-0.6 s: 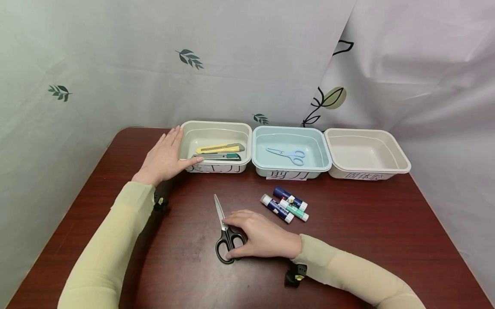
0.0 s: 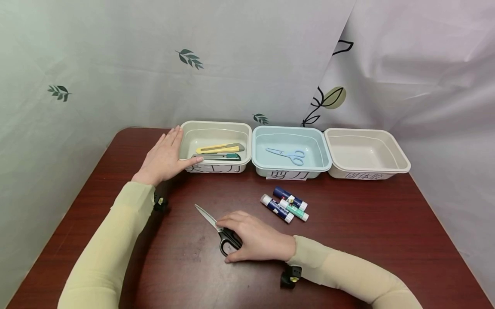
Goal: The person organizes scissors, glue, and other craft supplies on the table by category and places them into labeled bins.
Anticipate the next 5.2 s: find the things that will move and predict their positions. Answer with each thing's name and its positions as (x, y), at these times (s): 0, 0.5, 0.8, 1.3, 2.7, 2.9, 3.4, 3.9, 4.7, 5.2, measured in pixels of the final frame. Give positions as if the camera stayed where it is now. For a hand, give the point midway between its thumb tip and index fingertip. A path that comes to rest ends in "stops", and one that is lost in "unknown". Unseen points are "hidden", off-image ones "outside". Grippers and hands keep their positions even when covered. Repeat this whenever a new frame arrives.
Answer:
black-handled scissors: (221, 232) (222, 235) (221, 235) (221, 235) (234, 228) (236, 224) (244, 207) (259, 192) (280, 169) (298, 148)
right hand: (216, 244) (230, 236) (228, 237) (226, 236) (241, 235) (242, 230) (252, 213) (264, 198) (286, 175) (305, 155)

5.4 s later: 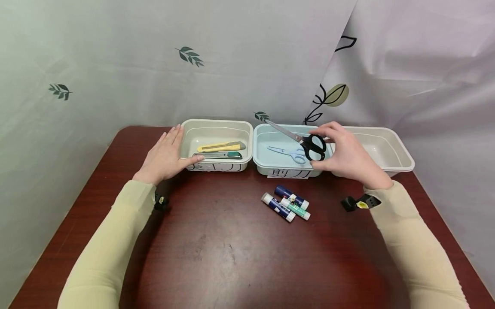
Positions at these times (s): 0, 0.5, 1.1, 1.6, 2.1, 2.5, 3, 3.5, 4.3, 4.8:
black-handled scissors: (302, 141) (304, 134) (300, 142) (296, 148) (295, 152) (294, 153) (291, 160) stops
right hand: (310, 147) (309, 139) (307, 147) (304, 150) (303, 151) (301, 152) (300, 146) (301, 135) (304, 132) (306, 136)

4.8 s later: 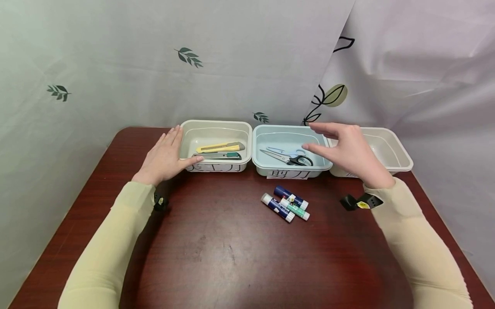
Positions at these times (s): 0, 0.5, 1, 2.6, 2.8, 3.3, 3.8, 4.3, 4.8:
glue stick with dark blue cap: (291, 197) (291, 197) (291, 197) (291, 197) (291, 197) (291, 196) (291, 196) (291, 194) (297, 185)
right hand: (305, 137) (305, 147) (303, 161) (288, 195) (288, 195) (288, 196) (288, 197) (288, 195) (295, 186)

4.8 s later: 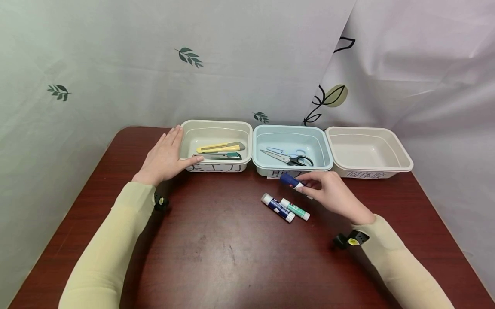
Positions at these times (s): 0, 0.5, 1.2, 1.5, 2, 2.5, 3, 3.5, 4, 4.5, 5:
glue stick with dark blue cap: (297, 185) (311, 169) (329, 152) (337, 143) (348, 136) (349, 143) (336, 149) stops
right hand: (295, 186) (310, 170) (329, 150) (338, 142) (349, 133) (349, 140) (353, 139) (354, 137) (345, 134) (334, 139) (318, 155)

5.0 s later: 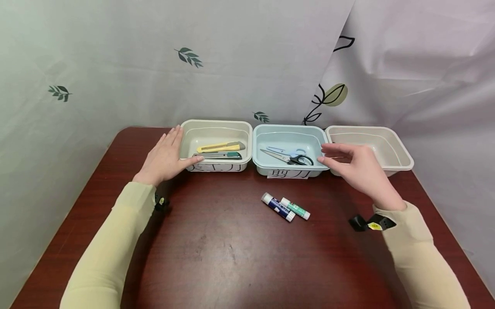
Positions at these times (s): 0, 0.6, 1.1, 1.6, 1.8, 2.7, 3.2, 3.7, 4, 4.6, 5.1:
right hand: (318, 154) (310, 172) (301, 190) (297, 206) (296, 210) (294, 213) (294, 214) (294, 212) (295, 210) stops

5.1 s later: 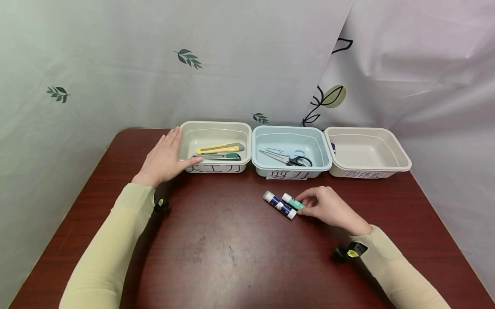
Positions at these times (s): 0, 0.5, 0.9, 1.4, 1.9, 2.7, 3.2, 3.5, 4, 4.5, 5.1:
green and white glue stick: (296, 204) (297, 204) (297, 203) (301, 199) (312, 187) (328, 176) (336, 170) (342, 166) (353, 155) (361, 149) (363, 146)
right hand: (296, 209) (297, 209) (297, 209) (300, 204) (312, 192) (328, 182) (337, 176) (343, 172) (355, 161) (362, 152) (363, 149)

